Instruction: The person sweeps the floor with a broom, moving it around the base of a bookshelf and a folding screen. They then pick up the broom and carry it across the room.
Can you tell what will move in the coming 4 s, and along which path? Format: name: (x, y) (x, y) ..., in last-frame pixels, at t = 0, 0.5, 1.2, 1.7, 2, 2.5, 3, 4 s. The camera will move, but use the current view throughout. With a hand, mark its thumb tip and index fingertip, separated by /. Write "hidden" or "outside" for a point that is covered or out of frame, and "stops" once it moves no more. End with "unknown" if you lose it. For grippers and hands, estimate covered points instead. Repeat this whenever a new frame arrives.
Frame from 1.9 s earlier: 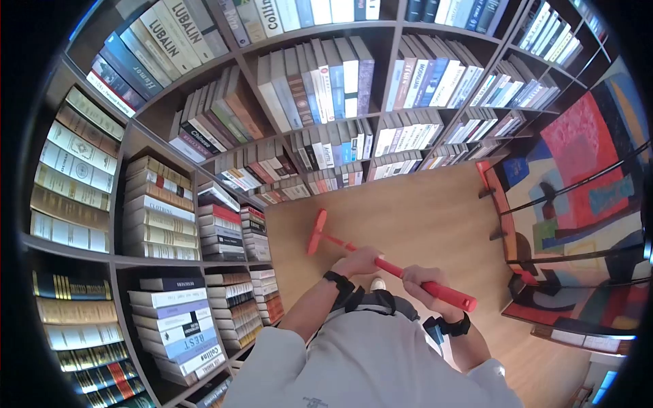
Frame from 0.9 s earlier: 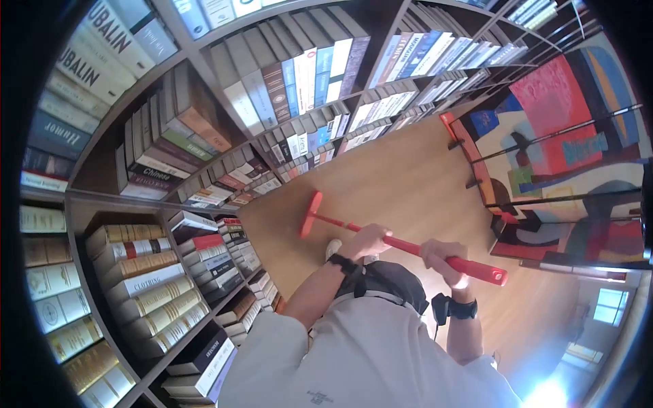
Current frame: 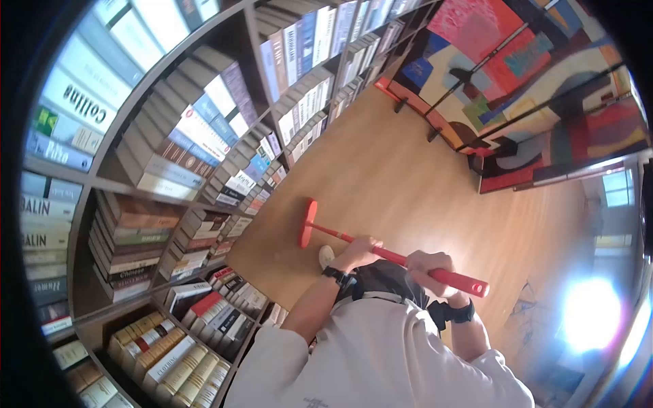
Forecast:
red broom: (371, 250) (391, 226) (461, 171) (428, 115) (450, 122) (431, 101) (467, 133) (466, 139)
left hand: (383, 252)/(376, 252) (388, 230)/(378, 233) (450, 186)/(442, 182) (421, 135)/(416, 135) (443, 149)/(440, 148) (420, 118)/(414, 116) (452, 157)/(448, 155) (446, 165)/(442, 162)
right hand: (415, 275)/(421, 281) (426, 235)/(428, 239) (501, 186)/(505, 195) (462, 109)/(462, 115) (486, 113)/(487, 119) (454, 92)/(453, 98) (494, 117)/(495, 125) (501, 126)/(498, 135)

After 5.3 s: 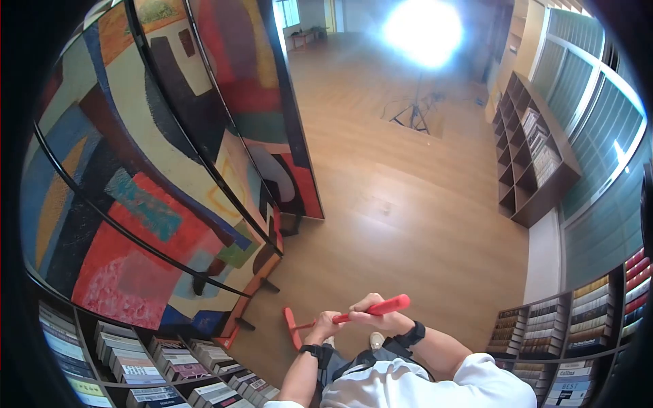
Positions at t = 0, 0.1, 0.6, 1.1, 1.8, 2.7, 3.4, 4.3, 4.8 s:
red broom: (339, 319) (317, 319) (318, 309) (314, 304) (330, 319) (398, 336) (490, 381) (446, 382) (419, 407)
left hand: (345, 321)/(342, 322) (328, 321)/(325, 321) (335, 315)/(333, 316) (336, 314)/(334, 313) (349, 329)/(348, 329) (391, 339)/(387, 338) (467, 392)/(467, 386) (467, 382)/(460, 380) outside
right hand: (352, 316)/(367, 322) (324, 309)/(334, 319) (330, 294)/(331, 305) (314, 310)/(326, 321) (345, 315)/(346, 329) (429, 339)/(426, 347) (497, 386)/(499, 392) (447, 383)/(442, 375) (406, 398)/(405, 397)

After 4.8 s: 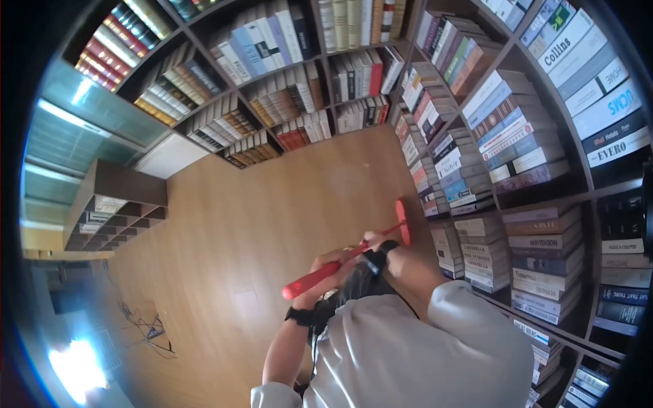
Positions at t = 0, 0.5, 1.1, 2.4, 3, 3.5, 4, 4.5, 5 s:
red broom: (355, 252) (313, 252) (353, 221) (355, 230) (252, 235) (254, 328) (260, 374) (225, 367) (159, 328)
left hand: (353, 262)/(344, 269) (317, 289)/(300, 294) (361, 240)/(352, 240) (297, 335)/(297, 337) (292, 334)/(288, 337) (270, 321)/(244, 320) (288, 349)/(291, 348) (247, 346)/(243, 345) (176, 310)/(174, 310)
right hand: (360, 241)/(359, 244) (308, 243)/(308, 240) (341, 221)/(342, 222) (431, 257)/(445, 258) (305, 228)/(319, 217) (250, 293)/(244, 285) (199, 379)/(194, 371) (193, 387)/(193, 380) (143, 339)/(135, 330)

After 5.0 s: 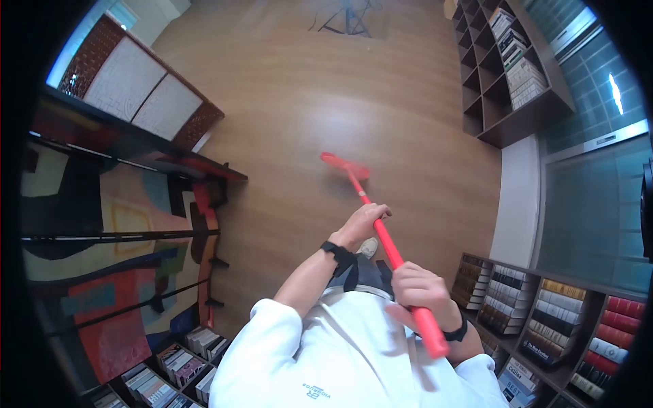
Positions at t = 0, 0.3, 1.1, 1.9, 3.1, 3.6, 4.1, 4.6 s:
red broom: (380, 225) (372, 223) (461, 122) (480, 147) (518, 130) (533, 124) (544, 132) (547, 112)
left hand: (386, 221)/(387, 214) (363, 225)/(363, 220) (456, 151)/(454, 147) (489, 123)/(481, 122) (529, 114)/(526, 105) (542, 108)/(540, 100) (558, 117)/(557, 110) (561, 97)/(561, 90)
right hand: (385, 306)/(408, 305) (440, 255)/(446, 258) (474, 102)/(478, 112) (483, 163)/(473, 169) (506, 144)/(505, 144) (521, 137)/(522, 138) (530, 143)/(531, 143) (531, 120)/(531, 120)

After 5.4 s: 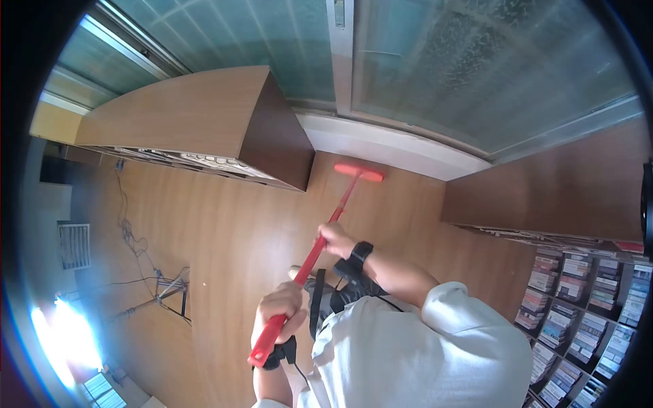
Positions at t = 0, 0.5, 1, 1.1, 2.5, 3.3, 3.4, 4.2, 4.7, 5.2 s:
red broom: (317, 247) (317, 244) (311, 257) (304, 267) (285, 292) (241, 330) (236, 330) (212, 344) (219, 308) (209, 283)
left hand: (306, 311)/(290, 317) (309, 302)/(294, 309) (302, 314)/(291, 321) (294, 325)/(282, 332) (271, 365)/(258, 369) (258, 363)/(250, 374) (240, 353)/(237, 364) (213, 352)/(199, 349) (257, 359)/(261, 360) (307, 358)/(312, 360)
right hand: (318, 229)/(317, 228) (318, 228)/(316, 228) (311, 248)/(311, 248) (300, 259)/(300, 258) (290, 280)/(289, 280) (252, 316)/(243, 314) (256, 322)/(244, 319) (224, 343)/(224, 339) (224, 316)/(224, 309) (207, 282)/(208, 279)

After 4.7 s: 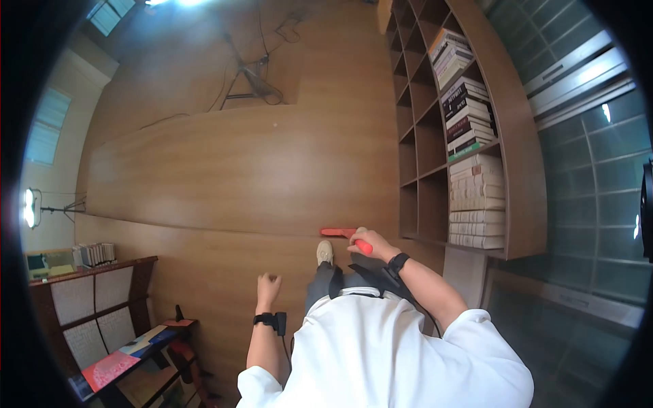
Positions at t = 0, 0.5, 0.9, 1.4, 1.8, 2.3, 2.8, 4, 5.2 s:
red broom: (354, 240) (372, 214) (364, 202) (349, 196) (356, 156) (333, 135) (317, 147) (285, 135) (252, 89)
left hand: (280, 277)/(274, 278) (294, 321)/(294, 325) (258, 278)/(256, 284) (221, 272)/(220, 274) (233, 219)/(232, 222) (231, 197)/(231, 200) (258, 129)/(256, 130) (292, 159)/(294, 160) (259, 108)/(262, 108)
right hand: (350, 250)/(353, 245) (374, 213)/(375, 211) (374, 193)/(374, 192) (360, 191)/(361, 189) (361, 147)/(361, 148) (343, 123)/(342, 131) (327, 148)/(317, 156) (275, 112)/(271, 117) (250, 78)/(248, 84)

